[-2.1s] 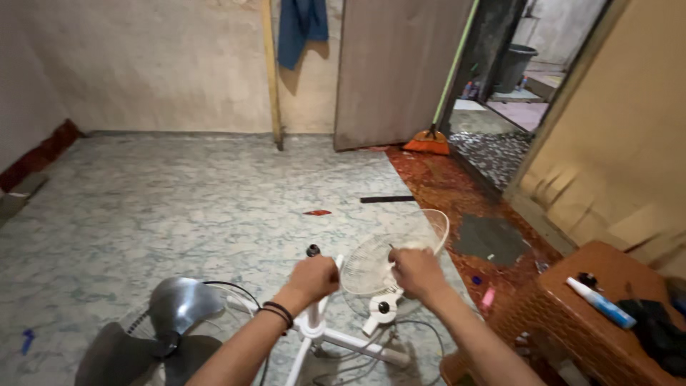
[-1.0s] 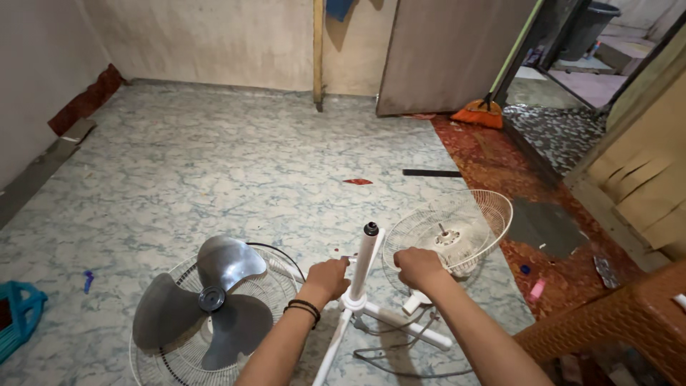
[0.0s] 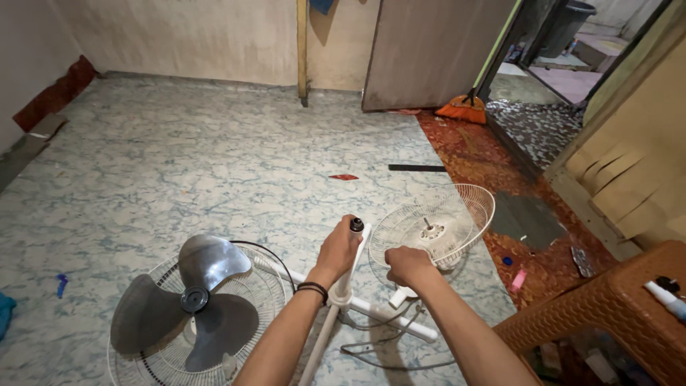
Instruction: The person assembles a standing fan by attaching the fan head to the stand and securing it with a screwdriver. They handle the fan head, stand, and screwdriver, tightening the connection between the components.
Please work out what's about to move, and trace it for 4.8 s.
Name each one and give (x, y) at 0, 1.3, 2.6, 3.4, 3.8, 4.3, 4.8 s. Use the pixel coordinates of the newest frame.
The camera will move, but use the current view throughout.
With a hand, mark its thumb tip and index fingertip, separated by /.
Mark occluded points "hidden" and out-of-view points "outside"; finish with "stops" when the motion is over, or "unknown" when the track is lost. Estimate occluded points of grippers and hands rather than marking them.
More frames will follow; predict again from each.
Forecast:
white plastic ring collar: (340, 297) (342, 289) (352, 215) (409, 237) (432, 246) (390, 297) (301, 327)
left hand: (360, 237)/(354, 220) (342, 300)/(328, 281) (338, 231)/(339, 220) (391, 247)/(407, 237) (410, 247)/(429, 250) (372, 289)/(378, 297) (299, 329)/(294, 330)
right hand: (394, 275)/(391, 264) (344, 301)/(350, 275) (348, 234)/(365, 198) (437, 250)/(431, 216) (458, 275)/(453, 227) (400, 326)/(405, 279) (308, 357)/(316, 307)

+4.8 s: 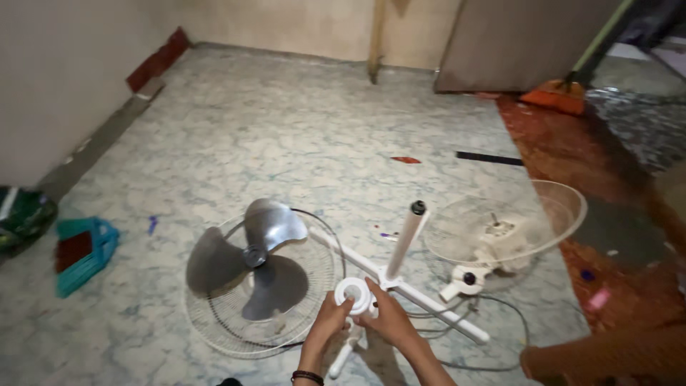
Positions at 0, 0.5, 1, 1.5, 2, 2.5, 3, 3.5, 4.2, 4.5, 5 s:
white plastic ring collar: (352, 295) (253, 311) (254, 305) (256, 299) stops
black-handled screwdriver: outside outside outside outside outside outside outside outside outside outside (423, 292)
left hand: (350, 296)/(344, 296) (245, 315)/(236, 320) (249, 309)/(235, 306) (352, 285)/(349, 276) (394, 295)/(392, 287) (492, 289)/(493, 283) outside outside outside (503, 313)/(502, 305) (369, 318)/(369, 313)
right hand: (356, 322)/(368, 279) (319, 334)/(327, 300) (294, 324)/(299, 301) (388, 285)/(397, 283) (421, 301)/(424, 298) (504, 280)/(505, 274) outside outside outside outside (427, 291)/(436, 287)

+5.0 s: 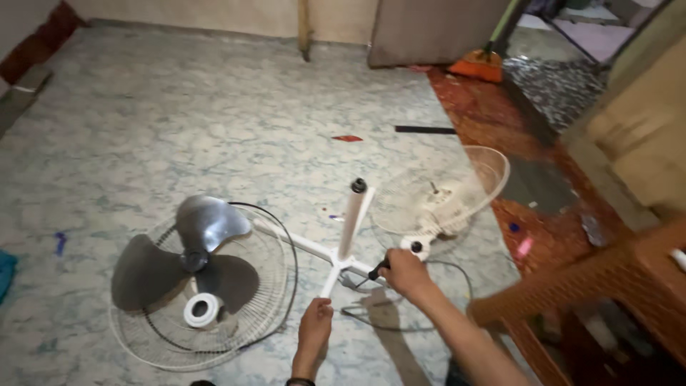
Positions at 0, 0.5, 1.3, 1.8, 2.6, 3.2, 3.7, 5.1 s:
black-handled screwdriver: (376, 272) (370, 243) (364, 235) (359, 233) (365, 235) (362, 240) (359, 235) (360, 226)
left hand: (327, 306)/(327, 301) (338, 292)/(332, 283) (347, 292)/(333, 275) (350, 295)/(333, 273) (351, 293)/(332, 272) (353, 281)/(339, 262) stops
right hand: (380, 271)/(389, 265) (373, 254)/(380, 248) (365, 240)/(373, 242) (364, 242)/(362, 234) (364, 242)/(368, 235) (362, 245)/(365, 236) (356, 248)/(363, 241) (364, 236)/(364, 229)

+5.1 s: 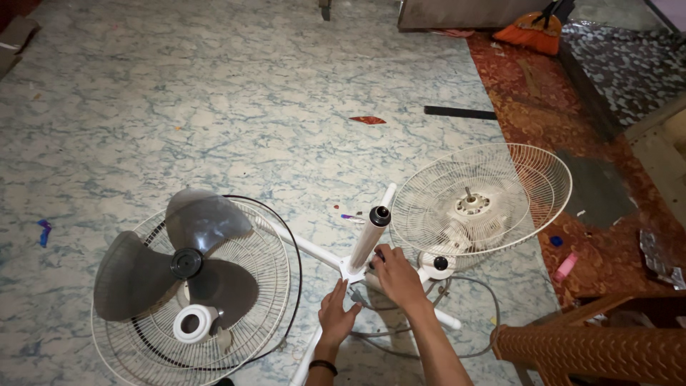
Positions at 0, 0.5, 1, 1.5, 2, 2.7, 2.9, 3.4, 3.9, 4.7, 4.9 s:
left hand: (361, 307)/(346, 281) (354, 299)/(347, 284) (346, 282)/(342, 266) (361, 257)/(355, 235) stops

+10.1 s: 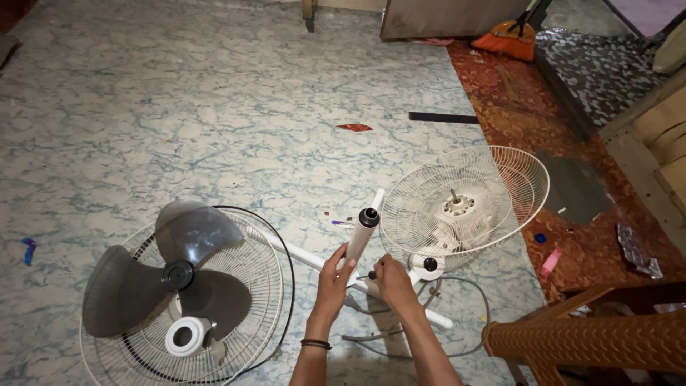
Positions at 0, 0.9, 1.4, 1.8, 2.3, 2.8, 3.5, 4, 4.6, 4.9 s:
black-handled screwdriver: (372, 276) (377, 275) (378, 272) (379, 274) (382, 273) (398, 272) (522, 291) outside outside outside
left hand: (353, 261)/(348, 244) (354, 261)/(348, 244) (353, 261)/(347, 244) (352, 260)/(347, 243) (352, 261)/(346, 244) (350, 262)/(344, 244) (417, 294)/(412, 277) (617, 312)/(614, 287) outside outside
right hand: (375, 266)/(380, 265) (380, 279)/(376, 268) (373, 270)/(379, 265) (377, 273)/(383, 266) (382, 273)/(386, 266) (404, 269)/(408, 264) (533, 289)/(532, 283) outside outside outside

